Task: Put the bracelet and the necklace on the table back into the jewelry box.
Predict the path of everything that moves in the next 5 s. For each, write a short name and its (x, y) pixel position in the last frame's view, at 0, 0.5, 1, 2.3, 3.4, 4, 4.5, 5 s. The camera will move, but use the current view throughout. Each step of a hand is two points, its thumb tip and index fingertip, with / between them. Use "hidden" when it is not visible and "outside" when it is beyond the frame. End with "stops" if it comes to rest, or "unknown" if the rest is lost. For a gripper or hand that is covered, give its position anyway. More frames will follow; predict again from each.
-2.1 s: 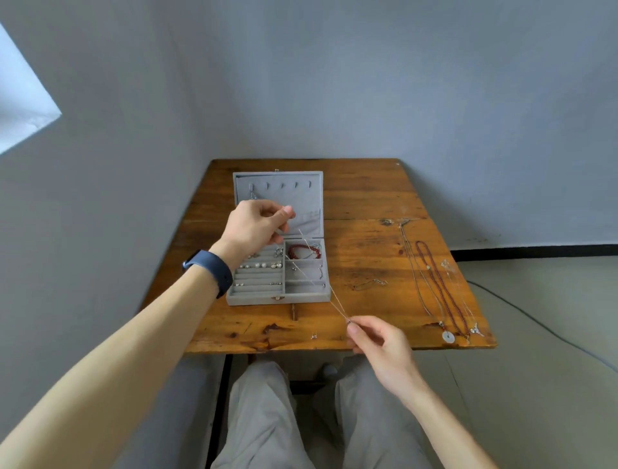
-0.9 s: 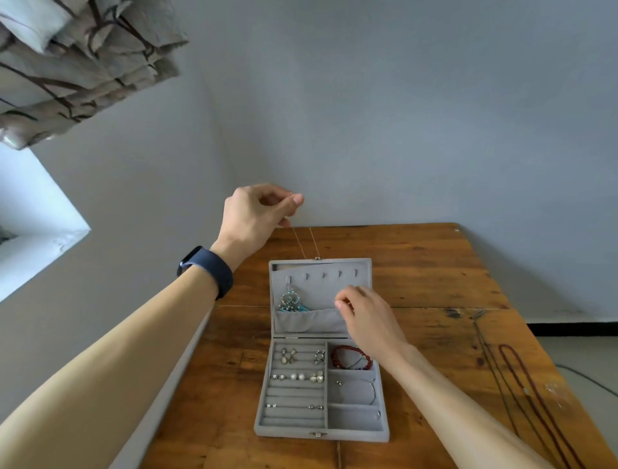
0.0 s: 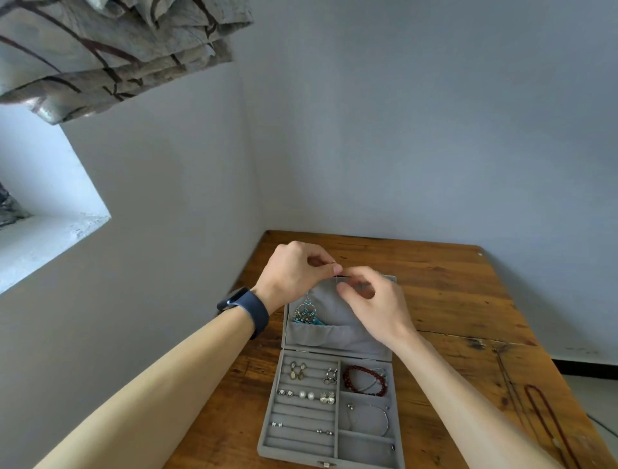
thin silver chain necklace: (326, 302) (328, 286) (323, 293) hidden (325, 302) stops
brown cord necklace with round pendant: (514, 401) (514, 401) (514, 401) (514, 401) (502, 410) (500, 440) outside (410, 409)
left hand: (341, 266)/(336, 267) (324, 284)/(321, 285) (319, 290)/(312, 296) (321, 313)/(323, 289) outside outside outside (413, 363)/(422, 370)
right hand: (341, 284)/(340, 276) (344, 280)/(342, 281) (334, 282)/(337, 284) (379, 351)/(372, 332) outside outside outside outside

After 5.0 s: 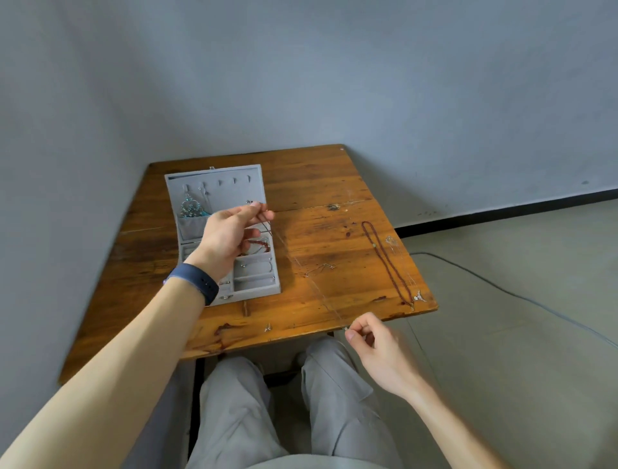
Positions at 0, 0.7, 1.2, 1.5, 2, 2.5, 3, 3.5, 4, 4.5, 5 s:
brown cord necklace with round pendant: (304, 273) (212, 224) (188, 157) (198, 165) (208, 173) (222, 165) (217, 177) (213, 176) (215, 185) (217, 180) (214, 185)
left hand: (257, 202)/(267, 208) (117, 169)/(129, 181) (104, 96)/(124, 113) (135, 104)/(148, 121) (186, 114)/(189, 122) (201, 114)/(203, 121) (186, 138)/(186, 144) (163, 129)/(167, 136) (176, 146)/(178, 152) (170, 129)/(170, 136) (172, 144)/(175, 150)
right hand: (349, 331)/(351, 334) (279, 260)/(277, 253) (229, 194)/(229, 194) (228, 205)/(228, 205) (228, 197)/(227, 187) (208, 133)/(206, 126) (225, 183)/(222, 179) (225, 193)/(227, 194) (230, 205)/(230, 204) (228, 185)/(244, 183) (222, 197)/(231, 207)

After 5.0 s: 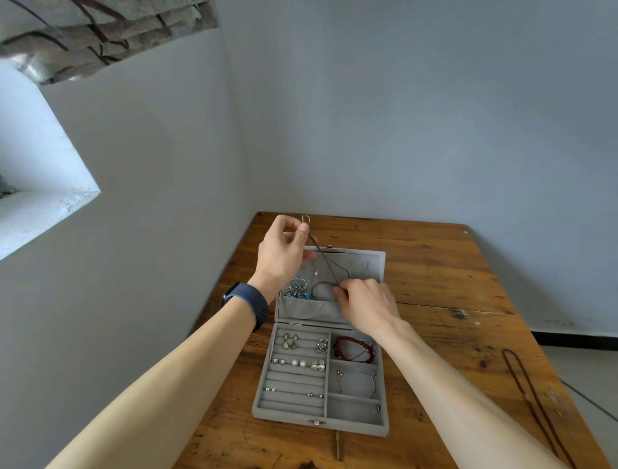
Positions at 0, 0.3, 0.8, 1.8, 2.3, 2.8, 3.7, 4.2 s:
brown cord necklace with round pendant: (328, 264) (325, 269) (327, 277) (340, 279) (337, 280) (340, 281) (333, 280) (334, 278)
left hand: (303, 222)/(303, 229) (311, 231)/(310, 236) (325, 242)/(322, 246) (316, 262)/(316, 263) (317, 265)/(313, 268) (322, 279)/(320, 280) (323, 278)/(319, 282) (317, 267)/(317, 248)
right hand: (336, 284)/(341, 294) (334, 291)/(336, 286) (332, 272)/(333, 271) (348, 258)/(348, 255) (343, 258)/(345, 259) (342, 259)/(345, 260) (339, 275)/(339, 274) (350, 301)/(349, 284)

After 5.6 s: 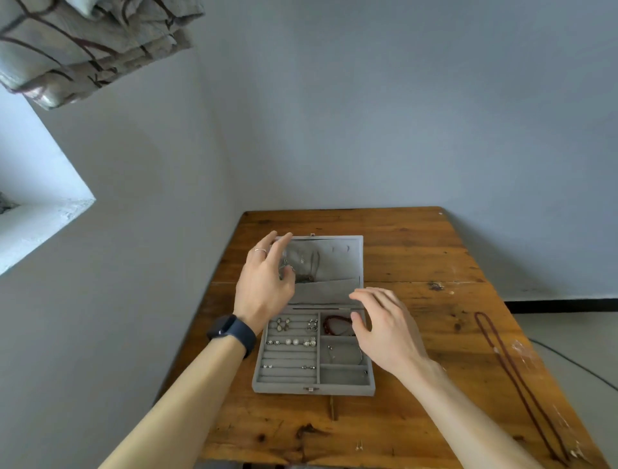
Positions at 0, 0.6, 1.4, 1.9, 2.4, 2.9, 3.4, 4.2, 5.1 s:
dark red beaded necklace: (517, 382) (517, 382) (520, 397) (530, 440) outside (479, 419) (368, 349) (331, 217) (328, 240)
left hand: (287, 267)/(289, 233) (477, 453)/(472, 401) outside/(495, 427) outside (491, 413)/(498, 419) (436, 319)/(454, 333) (326, 268)/(327, 282) (314, 157)/(312, 165) (329, 186)/(330, 189)
right hand: (356, 315)/(352, 297) (521, 465)/(524, 443) outside outside outside outside (442, 448)/(441, 432) (357, 270)/(353, 270) (336, 279)/(339, 281)

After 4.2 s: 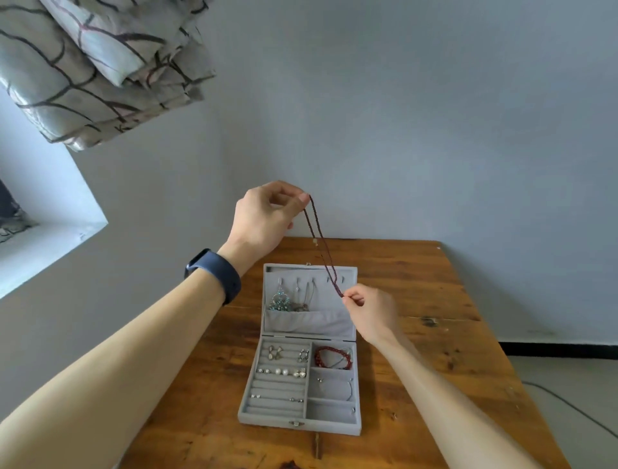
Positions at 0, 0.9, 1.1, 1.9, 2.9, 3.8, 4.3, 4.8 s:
dark red beaded necklace: (323, 246) (320, 268) (327, 264) (326, 292) (320, 287) (322, 292) stops
left hand: (306, 192)/(304, 198) (321, 217)/(322, 220) (328, 211)/(327, 215) (326, 270)/(324, 273) (321, 275)/(309, 275) (319, 284)/(315, 257) (325, 287)/(316, 256) (282, 278)/(274, 257)
right hand: (347, 298)/(343, 298) (326, 305)/(330, 307) (319, 303)/(331, 295) (333, 279)/(332, 279) (332, 280)/(338, 284) (342, 302)/(344, 278) (336, 304)/(353, 254) (344, 357)/(360, 326)

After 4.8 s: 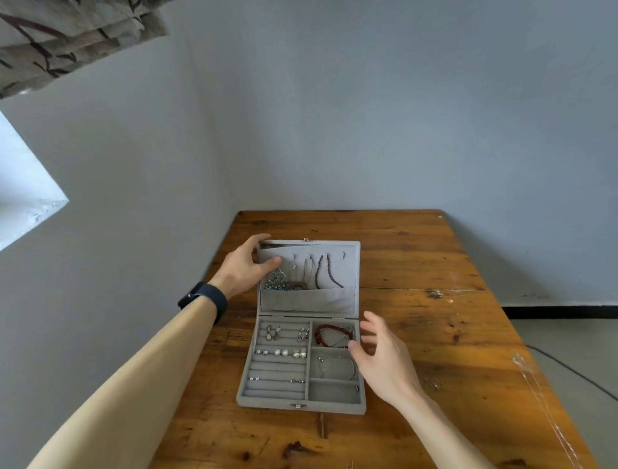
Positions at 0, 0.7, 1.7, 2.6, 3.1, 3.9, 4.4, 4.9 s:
silver necklace with small charm: (546, 408) (546, 408) (560, 423) (567, 437) (517, 434) (461, 284) (432, 254) (426, 255)
gray jewelry box: (305, 320) (296, 315) (282, 309) stops
left hand: (279, 258)/(269, 235) (262, 261)/(251, 232) outside/(520, 425) (557, 455)/(564, 465) (477, 366)/(486, 379) (428, 257)/(426, 266) (402, 246)/(401, 250) (400, 244)/(396, 245)
right hand: (349, 339)/(365, 306) (343, 353)/(350, 325) outside outside outside (505, 292)/(505, 289) (465, 251)/(467, 252) (460, 251)/(463, 251)

